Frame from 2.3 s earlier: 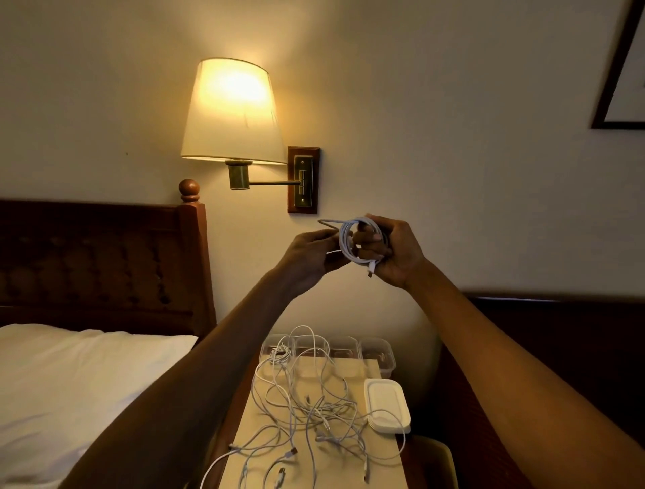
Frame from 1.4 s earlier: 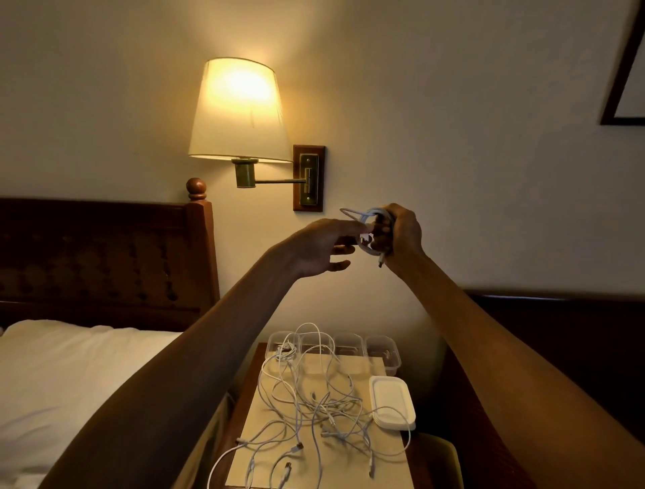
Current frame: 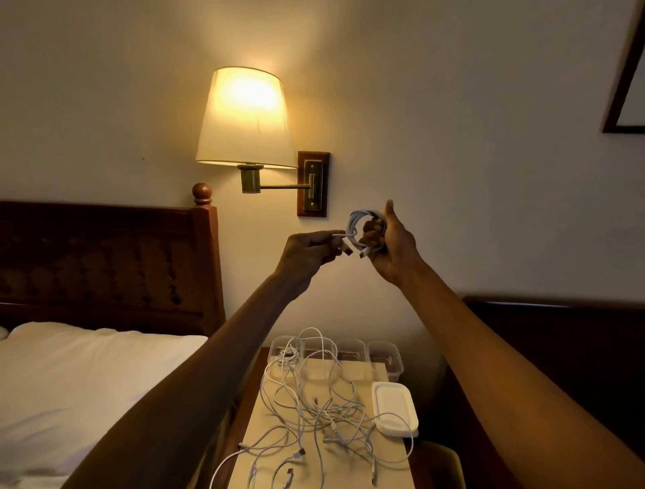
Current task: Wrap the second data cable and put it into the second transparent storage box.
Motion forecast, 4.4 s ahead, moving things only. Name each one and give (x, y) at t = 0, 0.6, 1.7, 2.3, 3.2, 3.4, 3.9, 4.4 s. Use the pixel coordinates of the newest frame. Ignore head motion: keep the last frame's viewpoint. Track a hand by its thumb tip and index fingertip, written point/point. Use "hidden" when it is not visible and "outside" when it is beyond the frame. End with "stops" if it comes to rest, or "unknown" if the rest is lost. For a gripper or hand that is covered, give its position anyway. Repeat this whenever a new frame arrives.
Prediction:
white data cable: (363, 231) (366, 231) (363, 243) (361, 253) (292, 292) (271, 311) (284, 349) (289, 352)
left hand: (336, 244)/(341, 237) (345, 245)/(344, 235) (363, 258)/(362, 251) (341, 278)/(352, 259) (279, 292)/(284, 291) (263, 312)/(267, 313) (272, 343)/(276, 342) (280, 347)/(284, 345)
right hand: (387, 206)/(371, 221) (386, 207)/(372, 221) (382, 218)/(362, 232) (377, 225)/(361, 243) (318, 282)/(313, 293) (307, 307)/(309, 310) (296, 335)/(301, 340) (298, 349)/(301, 355)

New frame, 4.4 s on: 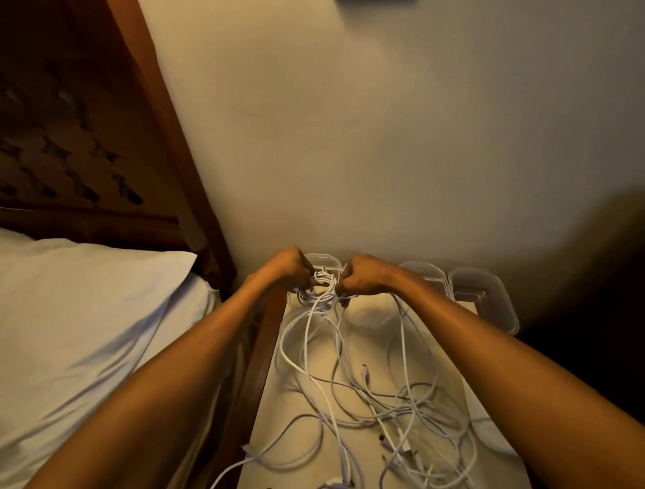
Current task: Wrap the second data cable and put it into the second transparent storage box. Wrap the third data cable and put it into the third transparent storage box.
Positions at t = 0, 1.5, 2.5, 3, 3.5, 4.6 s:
white data cable: (319, 286) (317, 301) stops
white data cable: hidden (344, 288) (554, 58) hidden hidden hidden
left hand: (305, 281)/(312, 275) (314, 279)/(313, 280) (419, 130)/(452, 138) outside unknown
right hand: (336, 291)/(341, 299) (353, 279)/(356, 267) outside/(631, 103) unknown

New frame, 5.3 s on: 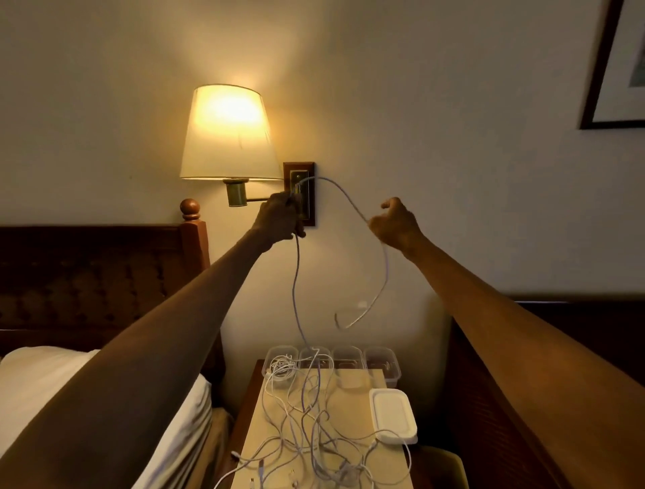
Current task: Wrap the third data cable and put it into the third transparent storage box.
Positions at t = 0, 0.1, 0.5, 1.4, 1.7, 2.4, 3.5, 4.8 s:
white data cable: (328, 180) (328, 194) (347, 203) (331, 209) (328, 181) (326, 170) (310, 230) (304, 266)
left hand: (295, 207)/(301, 208) (305, 208)/(311, 206) (308, 250)/(310, 251) (297, 266)/(297, 271) (283, 213)/(291, 215) (282, 180)/(284, 192) (281, 231)/(291, 235) (268, 267)/(271, 247)
right hand: (373, 222)/(381, 208) (351, 228)/(366, 198) (390, 177)/(381, 196) (374, 183)/(367, 199) (373, 199)/(368, 215) (362, 215)/(356, 232) (325, 230)/(327, 245) (352, 243)/(358, 261)

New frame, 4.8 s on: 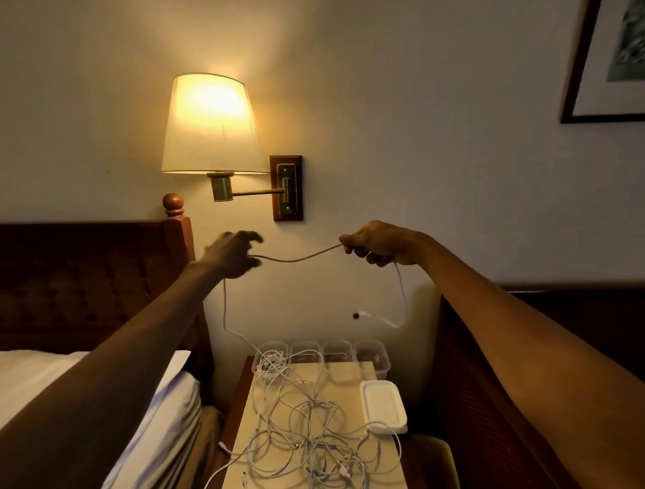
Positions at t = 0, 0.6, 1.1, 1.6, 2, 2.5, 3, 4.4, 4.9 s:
white data cable: (293, 260) (306, 251) (309, 241) (342, 283) (340, 266) (327, 238) (327, 243) (343, 266) (330, 237)
left hand: (256, 262)/(259, 242) (294, 263)/(294, 233) (288, 256)/(298, 256) (340, 285)/(345, 290) (339, 262)/(342, 264) (319, 230)/(322, 226) (316, 232)/(317, 228) (325, 283)/(331, 292) (314, 217)/(317, 216)
right hand: (341, 236)/(347, 254) (341, 225)/(343, 246) (330, 236)/(335, 248) (363, 244)/(356, 244) (332, 265)/(324, 280) (328, 251)/(331, 272) (334, 244)/(326, 264) (346, 227)/(331, 231) (328, 252)/(311, 272)

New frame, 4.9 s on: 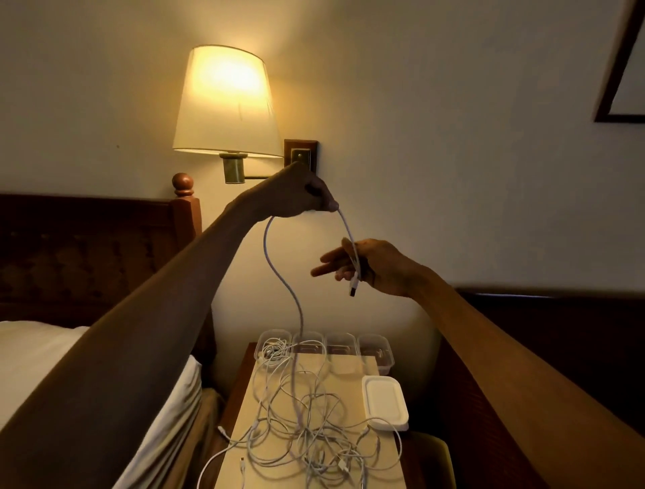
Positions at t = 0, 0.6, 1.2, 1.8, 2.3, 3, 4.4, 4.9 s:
white data cable: (347, 228) (355, 237) (361, 241) (365, 223) (370, 215) (356, 235) (354, 238) (361, 209)
left hand: (332, 206)/(334, 204) (336, 247)/(344, 254) (338, 232)/(337, 235) (325, 219)/(333, 226) (352, 267)/(365, 277) (315, 201)/(322, 197) (315, 210)/(318, 211) (338, 256)/(349, 263)
right hand: (344, 243)/(325, 263) (359, 206)/(338, 207) (360, 225)/(347, 229) (366, 200)/(357, 211) (378, 189)/(353, 199) (351, 205)/(323, 239) (348, 207)/(327, 235) (370, 183)/(341, 192)

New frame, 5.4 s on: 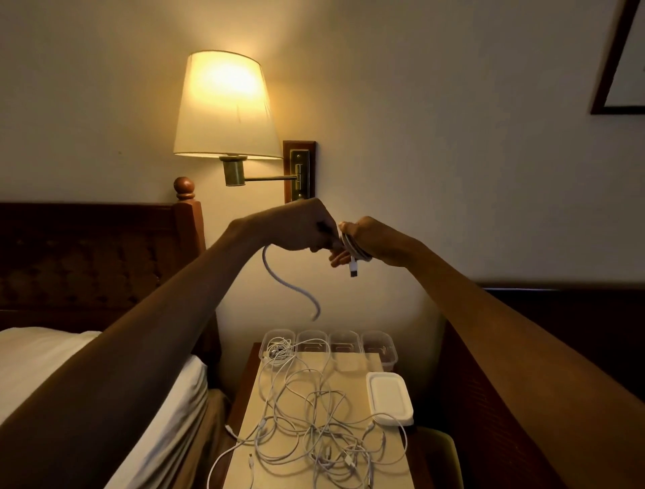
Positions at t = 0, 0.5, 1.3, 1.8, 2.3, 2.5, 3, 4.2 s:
white data cable: (350, 244) (362, 234) (357, 245) (364, 255) (363, 251) (361, 244) (362, 244) (356, 239)
left hand: (336, 241)/(337, 249) (318, 228)/(333, 224) (332, 228)/(335, 234) (339, 215)/(338, 214) (333, 237)/(342, 234) (336, 236)/(347, 234) (341, 234)/(345, 235) (351, 224)/(352, 217)
right hand: (341, 224)/(337, 253) (358, 202)/(352, 228) (352, 221)/(338, 244) (360, 215)/(368, 250) (351, 216)/(358, 249) (351, 207)/(360, 239) (359, 199)/(356, 232) (366, 208)/(353, 234)

